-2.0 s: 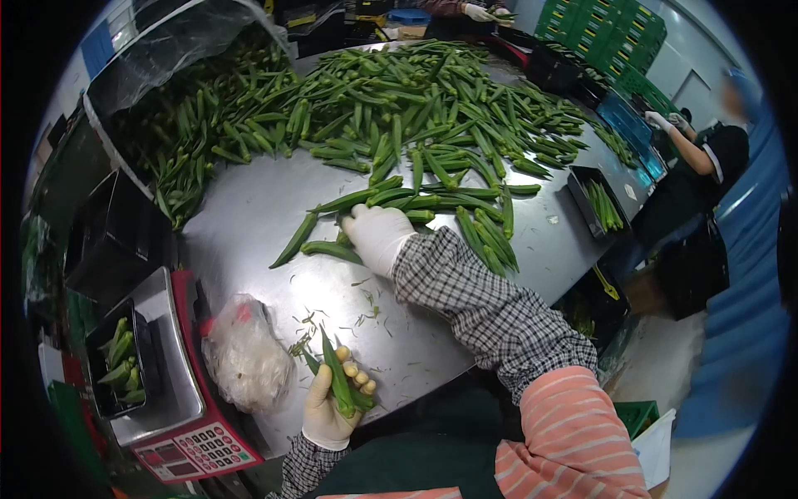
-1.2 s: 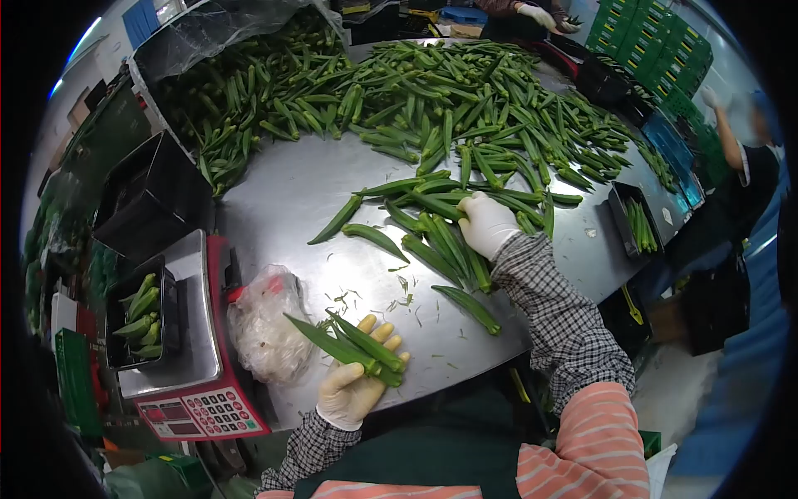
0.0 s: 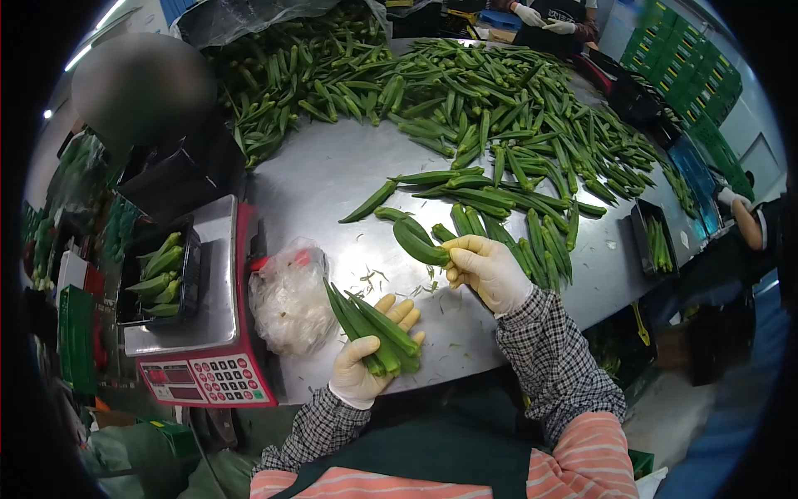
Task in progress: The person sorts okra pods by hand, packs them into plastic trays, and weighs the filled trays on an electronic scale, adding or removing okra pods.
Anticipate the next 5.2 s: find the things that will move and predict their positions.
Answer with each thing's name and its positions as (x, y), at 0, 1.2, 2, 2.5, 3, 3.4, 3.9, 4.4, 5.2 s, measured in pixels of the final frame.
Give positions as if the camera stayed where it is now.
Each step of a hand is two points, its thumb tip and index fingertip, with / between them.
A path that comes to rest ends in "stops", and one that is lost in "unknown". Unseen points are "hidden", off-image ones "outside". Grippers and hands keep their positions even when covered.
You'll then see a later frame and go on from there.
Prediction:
black plastic tray: (158, 276) (158, 276) (158, 276) (158, 276) (158, 276) (158, 276) (158, 276) (158, 276) (411, 204)
bunch of okra pods: (373, 333) (167, 287) (154, 284) (154, 284) (154, 284) (154, 284) (154, 284) (154, 284) (416, 207)
curved okra pod: (418, 245) (161, 275) hidden hidden hidden hidden hidden hidden hidden
left hand: (377, 343)/(391, 300) (149, 314)/(165, 260) (78, 318)/(81, 301) (146, 285)/(143, 268) (92, 266)/(89, 247) (98, 264)/(96, 242) (89, 258)/(91, 243) (90, 270)/(90, 260) (168, 144)/(166, 145)
right hand: (452, 252)/(441, 251) (185, 340)/(139, 240) (189, 205)/(191, 193) (172, 240)/(167, 237) (436, 187)/(426, 183) (450, 194)/(446, 185) (459, 202)/(454, 194) (200, 279)/(222, 276) (488, 218)/(479, 224)

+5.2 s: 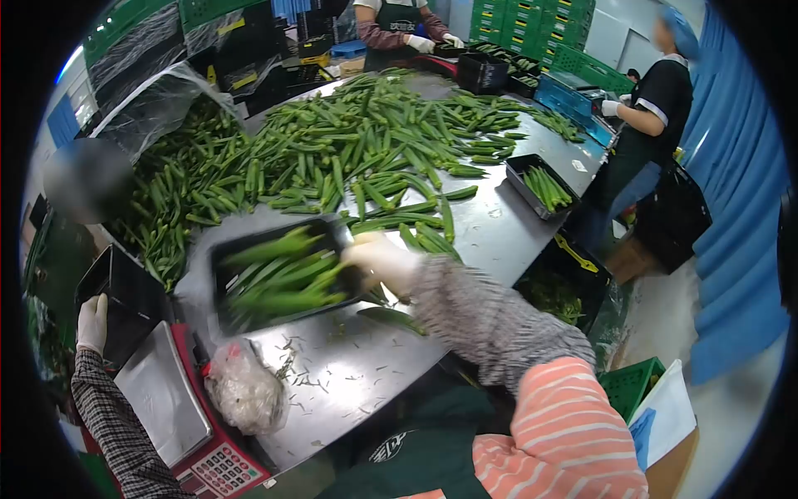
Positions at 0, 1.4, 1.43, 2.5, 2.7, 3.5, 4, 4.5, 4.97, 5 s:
black plastic tray: (282, 274) (538, 165) stops
black plastic tray: (110, 293) (146, 395) stops
bunch of okra pods: (282, 277) (541, 159) (541, 159) (541, 159) (541, 159) (541, 159) (541, 159) hidden hidden hidden
bunch of okra pods: hidden hidden hidden (351, 366) (339, 373) (317, 378) (330, 376) (340, 375) (324, 375) (330, 376)
left hand: (100, 295)/(99, 296) (347, 371)/(335, 342) (359, 371)/(347, 341) (354, 356)/(364, 349) (350, 363)/(356, 353) (331, 369)/(333, 345) (333, 375)/(340, 351) (341, 376)/(352, 351) (318, 375)/(340, 349) (320, 376)/(341, 351)
right hand: (343, 257)/(342, 264) (448, 282)/(453, 273) (450, 280)/(454, 271) (390, 349)/(382, 330) (369, 310)/(369, 286) (408, 226)/(401, 225) (383, 243)/(374, 232) (362, 299)/(345, 280) (329, 349)/(300, 346) (323, 350)/(294, 344)

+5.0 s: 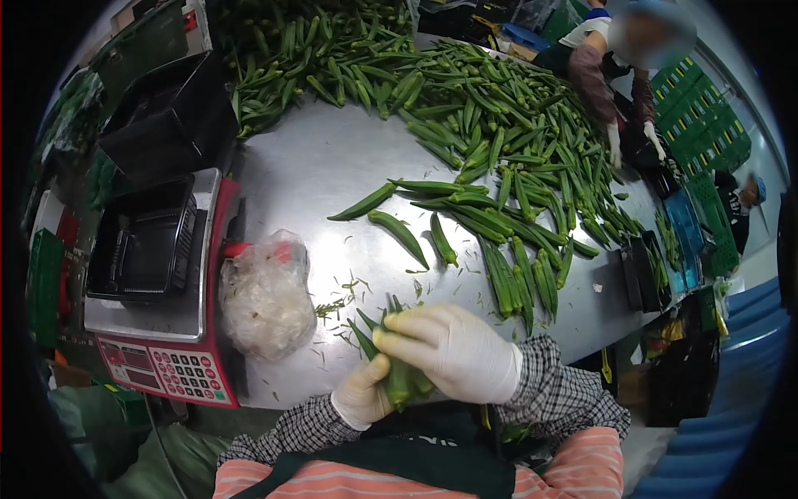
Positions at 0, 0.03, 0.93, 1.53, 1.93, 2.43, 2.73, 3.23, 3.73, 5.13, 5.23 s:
bunch of okra pods: (394, 362) (394, 360) (383, 349) (393, 355) (389, 351) (389, 353) (390, 360) (385, 347) (345, 353) (137, 243) (137, 243)
okra pod: (364, 203) (364, 203) (364, 203) (364, 203) (355, 213) (413, 296) (373, 368) (395, 356) (348, 362) hidden hidden
okra pod: hidden hidden (385, 293) (385, 293) (385, 293) (385, 293) (385, 293) (385, 293) hidden (418, 284) (443, 297)
left hand: (386, 355)/(418, 336) (387, 358)/(418, 337) (373, 344)/(401, 327) (399, 364)/(416, 333) (396, 362)/(413, 332) (366, 334)/(411, 330) (364, 334)/(416, 331) (380, 342)/(408, 323) (350, 375)/(367, 330) (396, 343)/(411, 328) (396, 343)/(411, 329)
right hand: (425, 341)/(398, 321) (417, 339)/(392, 315) (482, 302)/(475, 283) (432, 226)/(430, 207) (365, 196)/(382, 182) (427, 306)/(406, 283) (427, 374)/(413, 363) (466, 361)/(441, 359) (383, 334)/(352, 290) (437, 327)/(436, 315) (464, 335)/(461, 321)

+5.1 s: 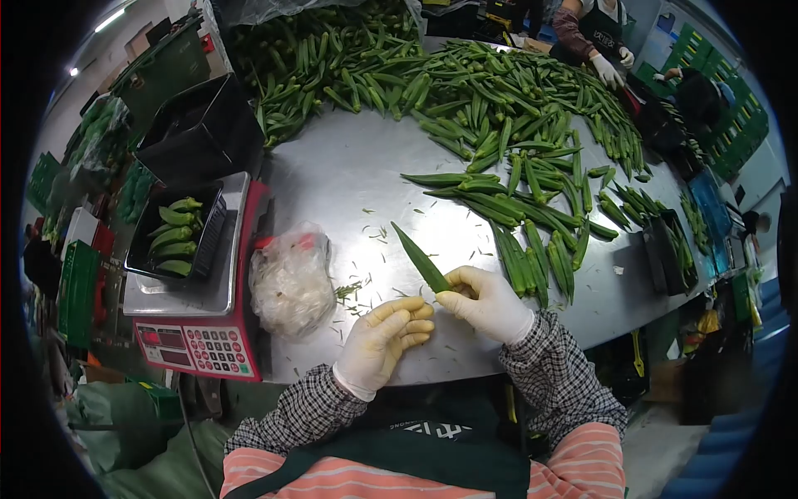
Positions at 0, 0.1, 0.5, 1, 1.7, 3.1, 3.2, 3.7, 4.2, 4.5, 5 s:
bunch of okra pods: hidden hidden hidden hidden hidden (384, 336) (393, 323) (387, 324) (388, 328) (384, 328) (381, 328)
okra pod: (423, 261) (446, 271) hidden hidden hidden hidden hidden hidden hidden hidden hidden
left hand: (401, 314)/(418, 303) (400, 314)/(418, 304) (399, 323)/(417, 316) (394, 333)/(408, 323) (394, 334)/(410, 328) (391, 318)/(414, 302) (388, 320)/(409, 305) (386, 325)/(415, 302) (388, 328)/(411, 311) (384, 330)/(407, 311) (384, 328)/(414, 292)
right hand: (440, 300)/(442, 290) (466, 308)/(465, 296) (590, 305)/(593, 293) (447, 216)/(449, 191) (538, 220)/(527, 210) (457, 303)/(450, 288) (434, 339)/(418, 324) (475, 254)/(476, 234) (476, 227)/(471, 210) (467, 239)/(471, 220) (449, 288)/(431, 303)

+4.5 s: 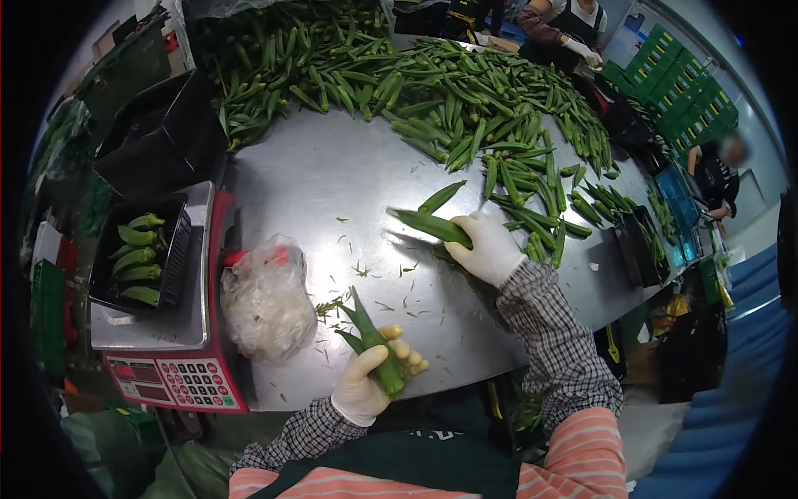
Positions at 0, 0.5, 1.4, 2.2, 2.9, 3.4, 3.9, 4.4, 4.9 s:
bunch of okra pods: (375, 347) (374, 349) (375, 339) (382, 338) (389, 348) (393, 346) (394, 344) (405, 347) (165, 342)
left hand: (376, 350)/(396, 326) (381, 350)/(404, 307) (387, 348)/(390, 318) (378, 343)/(394, 318) (377, 350)/(405, 324) (375, 348)/(407, 325) (375, 347)/(405, 323) (390, 349)/(414, 319) (187, 329)/(200, 281)
right hand: (451, 246)/(453, 226) (442, 302)/(423, 317) (410, 351)/(407, 320) (421, 368)/(415, 357) (483, 268)/(469, 251) (552, 223)/(548, 210) (546, 245)/(545, 226) (547, 326)/(561, 300) (235, 344)/(190, 305)

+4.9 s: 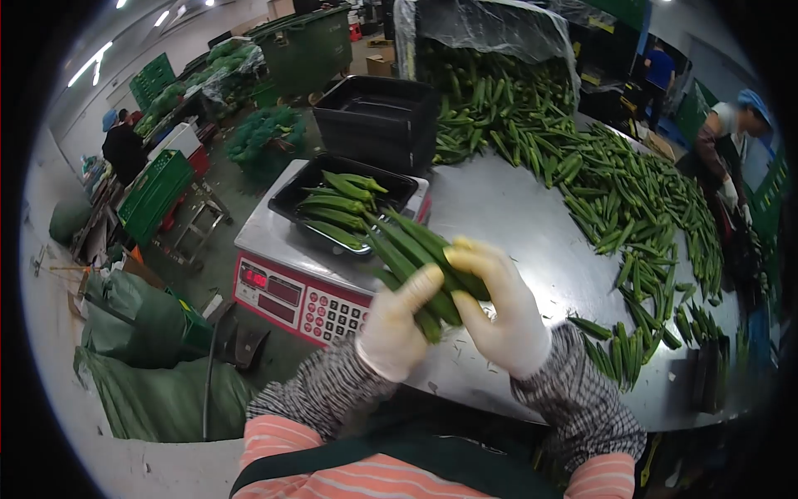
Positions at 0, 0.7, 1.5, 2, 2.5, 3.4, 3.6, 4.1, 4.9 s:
bunch of okra pods: (418, 272) (320, 207) (320, 207) (320, 207) (320, 207) (320, 207) (320, 207) (320, 207) (343, 198)
okra pod: (436, 249) (448, 152) (558, 248) (564, 255) (570, 267) (565, 271) (551, 275) hidden hidden
okra pod: hidden hidden hidden (313, 113) (316, 145) (292, 121) (360, 152) (544, 239) (562, 279)
left hand: (431, 273)/(446, 248) (250, 157)/(253, 143) (317, 199)/(331, 174) (304, 148)/(303, 126) (309, 174)/(308, 154) (289, 140)/(291, 125) (335, 169)/(343, 151) (300, 159)/(306, 126) (309, 169)/(318, 155)
right hand: (462, 299)/(456, 258) (479, 171)/(474, 146) (571, 258)/(560, 238) (577, 265)/(568, 243) (583, 278)/(574, 256) (575, 279)/(572, 267) (554, 263)/(558, 242) (549, 255)/(549, 237) (376, 213)/(392, 232)

